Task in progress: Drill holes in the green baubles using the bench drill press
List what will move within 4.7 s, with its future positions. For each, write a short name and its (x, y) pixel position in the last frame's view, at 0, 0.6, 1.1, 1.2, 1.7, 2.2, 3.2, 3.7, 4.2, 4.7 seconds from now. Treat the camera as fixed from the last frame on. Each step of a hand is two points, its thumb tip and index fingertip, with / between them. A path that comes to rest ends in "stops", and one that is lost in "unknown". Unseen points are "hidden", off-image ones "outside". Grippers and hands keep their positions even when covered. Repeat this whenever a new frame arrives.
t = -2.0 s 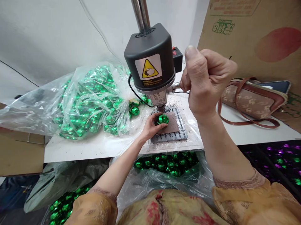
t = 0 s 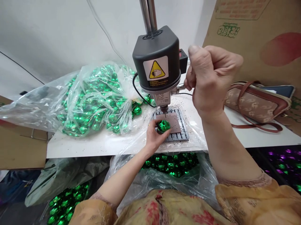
shiny green bauble: (137, 111) (135, 106) (158, 118) (161, 118) (168, 119) (168, 119) (166, 118) (165, 130) hidden hidden
drill press lever with red knob: (189, 81) (189, 82) (192, 81) (192, 81) (194, 81) (191, 91) (191, 99) (188, 81) (187, 82) (189, 83)
left hand: (170, 129)/(162, 121) (139, 114)/(142, 108) (157, 118)/(155, 112) (161, 120)/(158, 113) (169, 124)/(167, 115) (172, 125)/(164, 116) (173, 125)/(165, 116) (174, 135)/(167, 126) (134, 116)/(138, 113) (130, 116)/(132, 114)
right hand: (187, 42)/(196, 80) (195, 43)/(197, 82) (195, 45)/(197, 82) (196, 45)/(197, 82) (198, 48)/(198, 85) (197, 71)/(196, 101) (192, 101)/(201, 116) (189, 40)/(195, 78) (192, 44)/(195, 79) (195, 47)/(195, 85)

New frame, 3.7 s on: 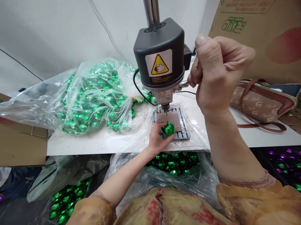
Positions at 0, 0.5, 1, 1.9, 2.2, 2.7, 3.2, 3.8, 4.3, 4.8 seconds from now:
shiny green bauble: (133, 113) hidden hidden (144, 119) (143, 113) (162, 116) (169, 119) stops
drill press lever with red knob: (193, 77) (192, 78) (195, 79) (195, 79) (195, 79) (197, 78) (198, 78) (194, 88) (193, 93) (193, 93)
left hand: (175, 134)/(168, 125) (134, 114)/(139, 111) (130, 114)/(132, 113) (144, 116)/(146, 114) (140, 109)/(142, 105) (163, 118)/(159, 110) (173, 123)/(167, 114) stops
right hand: (198, 30)/(201, 74) (200, 35)/(200, 75) (204, 39)/(200, 82) (203, 45)/(198, 85) (203, 44)/(200, 84) (205, 42)/(200, 84) (204, 41)/(203, 83) (204, 73)/(201, 102) (199, 87)/(203, 109) (201, 84)/(202, 109)

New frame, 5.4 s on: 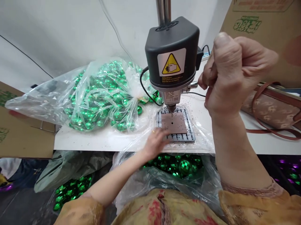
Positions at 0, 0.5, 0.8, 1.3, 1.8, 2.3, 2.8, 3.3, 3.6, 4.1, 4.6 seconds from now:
shiny green bauble: (139, 111) (148, 107) (164, 114) (168, 114) (175, 116) (178, 119) stops
drill press lever with red knob: (204, 77) (204, 78) (205, 78) (207, 78) (206, 78) (206, 78) (203, 89) (203, 93) (203, 94) (203, 91) (204, 89)
left hand: (170, 139)/(170, 131) (151, 111)/(148, 103) (161, 113)/(160, 109) (164, 113)/(159, 110) (172, 119)/(168, 109) (176, 124)/(171, 115) (177, 124)/(170, 116) (177, 124)/(170, 116) (177, 124)/(170, 116) (143, 127)/(137, 123) (104, 142)/(82, 151)
right hand: (224, 33)/(215, 77) (224, 37)/(213, 79) (225, 33)/(213, 79) (237, 31)/(215, 81) (228, 33)/(217, 82) (243, 30)/(216, 82) (222, 68)/(214, 102) (215, 85)/(212, 110) (210, 89)/(218, 112) (217, 79)/(211, 108) (218, 68)/(210, 102)

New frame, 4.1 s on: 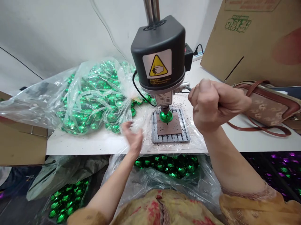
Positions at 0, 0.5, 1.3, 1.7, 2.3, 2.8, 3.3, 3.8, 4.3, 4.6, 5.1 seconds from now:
drill press lever with red knob: (194, 92) (196, 90) (200, 68) (196, 64) (195, 63) (196, 60) (196, 56) stops
left hand: (139, 128)/(132, 125) (95, 147)/(70, 159) (145, 134)/(145, 129) (142, 133)/(143, 130) (134, 152)/(136, 149) (134, 151)/(136, 149) (133, 150)/(135, 149) (136, 155)/(140, 156) (153, 180)/(158, 183) (152, 181)/(158, 185) (156, 181)/(160, 184)
right hand: (205, 81)/(202, 110) (205, 70)/(201, 104) (201, 13)/(203, 64) (190, 8)/(197, 40) outside/(194, 35) outside/(189, 43) outside/(190, 39) (217, 2)/(197, 29) (186, 49)/(176, 49) (185, 49)/(176, 50) (208, 69)/(199, 57)

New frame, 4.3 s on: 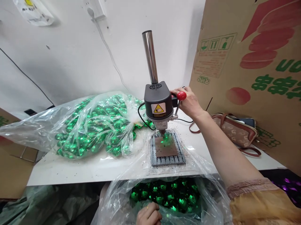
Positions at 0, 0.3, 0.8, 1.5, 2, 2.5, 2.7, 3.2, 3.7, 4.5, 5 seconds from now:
shiny green bauble: (166, 139) (166, 139) (166, 139) (166, 139) (166, 146) (156, 173) (153, 178) (151, 183) (152, 185) (147, 188) (147, 188)
left hand: (153, 212)/(159, 217) (153, 214)/(159, 219) (157, 214)/(161, 219) (157, 215)/(163, 220) (156, 214)/(162, 220) (157, 174)/(158, 162) (155, 165)/(164, 162) (156, 168)/(163, 169) (156, 169)/(165, 173) (155, 173)/(160, 170) (155, 177)/(158, 169)
right hand: (174, 95)/(168, 94) (174, 95)/(169, 95) (190, 106)/(183, 99) (197, 149)/(193, 145) (166, 147)/(170, 134) (162, 175)/(160, 156) (160, 178)/(160, 157) (157, 181)/(159, 161) (171, 164)/(167, 162) (169, 174)/(165, 172) (171, 173)/(168, 168)

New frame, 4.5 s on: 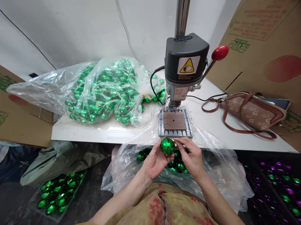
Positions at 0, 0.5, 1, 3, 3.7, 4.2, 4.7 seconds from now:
left hand: (163, 140)/(167, 139) (163, 143)/(165, 138) (170, 152)/(169, 142) (152, 116)/(149, 113) (148, 117)/(146, 112) (150, 120)/(147, 115) (151, 120)/(149, 115)
right hand: (177, 142)/(173, 140) (179, 142)/(176, 138) (194, 134)/(194, 127) unknown

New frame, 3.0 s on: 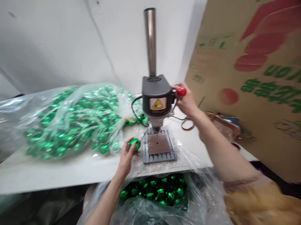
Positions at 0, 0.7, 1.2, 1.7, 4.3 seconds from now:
shiny green bauble: (135, 144) (132, 145) (132, 148) (134, 149) (130, 178)
open clear plastic bag of green baubles: (155, 195) (155, 195) (155, 195) (155, 195) outside
left hand: (134, 143)/(132, 138) (131, 143)/(129, 137) (133, 148)/(130, 140) (134, 147)/(132, 140) (149, 191)/(146, 195)

